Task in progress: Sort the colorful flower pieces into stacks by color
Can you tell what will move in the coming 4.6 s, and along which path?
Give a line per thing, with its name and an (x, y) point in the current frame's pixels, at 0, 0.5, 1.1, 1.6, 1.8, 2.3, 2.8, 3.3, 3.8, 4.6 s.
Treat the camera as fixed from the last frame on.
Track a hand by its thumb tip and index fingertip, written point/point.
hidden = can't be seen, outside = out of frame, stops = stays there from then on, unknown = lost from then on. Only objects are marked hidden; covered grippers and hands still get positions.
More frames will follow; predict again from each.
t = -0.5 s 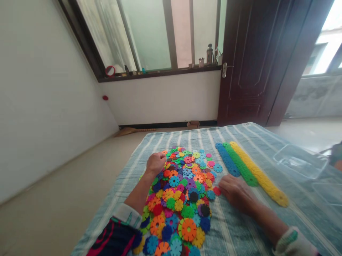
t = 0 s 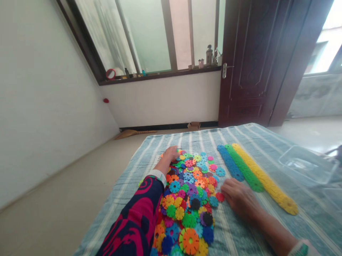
green flower piece: hidden (176, 160) (195, 184) (228, 182) (256, 183) (258, 183) hidden hidden hidden hidden
left hand: (180, 152)/(178, 148) (176, 163)/(178, 157) (198, 191)/(198, 174) (206, 188)/(205, 177) (197, 180)/(196, 175) (184, 174)/(184, 171) (170, 171)/(171, 169) (170, 171)/(174, 169) (176, 164)/(178, 165) (217, 186)/(217, 191)
right hand: (224, 190)/(226, 198) (224, 189)/(226, 198) (219, 193)/(216, 191) (235, 182)/(233, 185) (258, 177)/(255, 181) (266, 178)/(259, 178) (256, 189)/(248, 182) (257, 187)/(247, 183) (246, 180)/(241, 179) (243, 182)/(240, 185)

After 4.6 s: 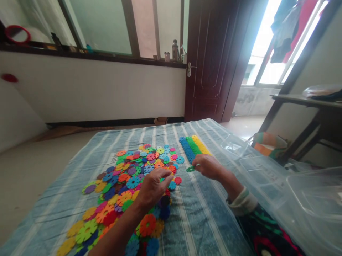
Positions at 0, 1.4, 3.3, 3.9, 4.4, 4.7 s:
left hand: (174, 175)/(174, 180) (128, 178)/(134, 178) (161, 176)/(162, 179) (155, 176)/(155, 180) (120, 184)/(121, 184) (117, 191)/(121, 187)
right hand: (195, 168)/(193, 171) (194, 177)/(191, 177) unknown

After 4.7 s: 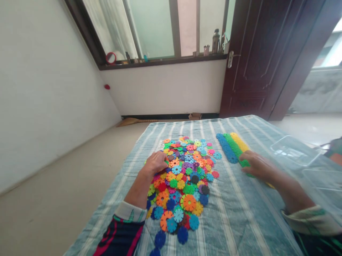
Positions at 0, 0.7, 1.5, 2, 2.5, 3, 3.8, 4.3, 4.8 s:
green flower piece: hidden hidden (210, 167) (237, 164) (253, 168) (253, 171) (253, 171) (253, 171) hidden
green flower piece: hidden hidden hidden hidden hidden hidden hidden (199, 157) (236, 165)
left hand: (165, 166)/(167, 163) (165, 165)/(165, 163) (210, 160)/(204, 164) (216, 165)/(212, 170) (219, 170)/(215, 176) (211, 166)/(208, 172) (174, 150)/(177, 150) (197, 156)/(198, 157) (213, 164)/(211, 167)
right hand: (244, 168)/(239, 163) (239, 166)/(235, 162) (211, 171)/(210, 167) (239, 164)/(237, 165) (256, 167)/(251, 165) (251, 169)/(247, 167) (222, 177)/(223, 178) (215, 167)/(213, 164) (240, 165)/(236, 165)

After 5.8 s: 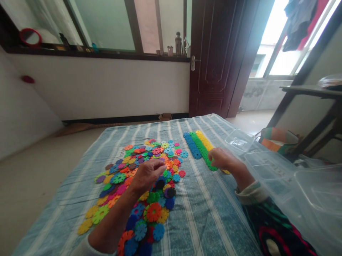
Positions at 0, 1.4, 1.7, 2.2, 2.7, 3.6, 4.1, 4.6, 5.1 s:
green flower piece: hidden hidden hidden (130, 167) (134, 162) (186, 164) (214, 165) stops
left hand: (167, 166)/(167, 171) (118, 166)/(121, 166) (118, 169)/(122, 165) (127, 170)/(132, 166) (137, 162)/(138, 163) (180, 169)/(181, 170) (180, 173)/(180, 178) (186, 178)/(186, 185) (207, 172)/(207, 176)
right hand: (216, 164)/(211, 163) (194, 181)/(192, 180) (194, 181)/(191, 179) (193, 181)/(191, 181) (185, 175)/(184, 176) (181, 169)/(182, 170) (219, 164)/(214, 163) (220, 155)/(215, 153) (222, 146)/(219, 144)

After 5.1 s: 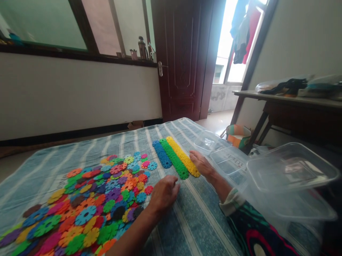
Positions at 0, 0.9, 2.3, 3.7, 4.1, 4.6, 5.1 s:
green flower piece: hidden hidden hidden (41, 243) (81, 229) (130, 211) (185, 178)
left hand: (177, 185)/(178, 189) (182, 177)/(179, 182) (183, 176)/(180, 180) outside/(54, 239) (51, 226)/(65, 222) (135, 217)/(138, 203) (132, 217)/(136, 221)
right hand: (190, 154)/(188, 152) (193, 157)/(189, 153) (195, 175)/(189, 163) (151, 205)/(146, 203) (142, 207)/(136, 208) (135, 209)/(134, 215) (187, 175)/(186, 179)

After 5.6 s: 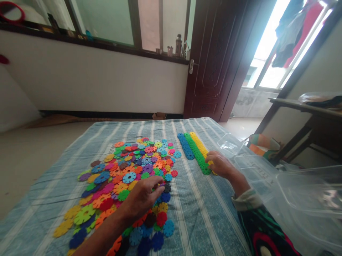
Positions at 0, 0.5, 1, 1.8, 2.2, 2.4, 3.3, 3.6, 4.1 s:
left hand: (163, 186)/(164, 192) (161, 193)/(164, 196) (130, 172)/(133, 171) (125, 162)/(125, 166) (135, 160)/(142, 157) (123, 159)/(130, 160) (129, 153)/(135, 152) (124, 162)/(133, 160) (127, 160)/(132, 158)
right hand: (210, 167)/(204, 164) (208, 174)/(201, 165) (169, 194)/(165, 191) (168, 191)/(165, 194) (169, 190)/(167, 195) (169, 189)/(168, 195) (169, 187)/(168, 194) (169, 188)/(168, 194) (168, 188)/(168, 189)

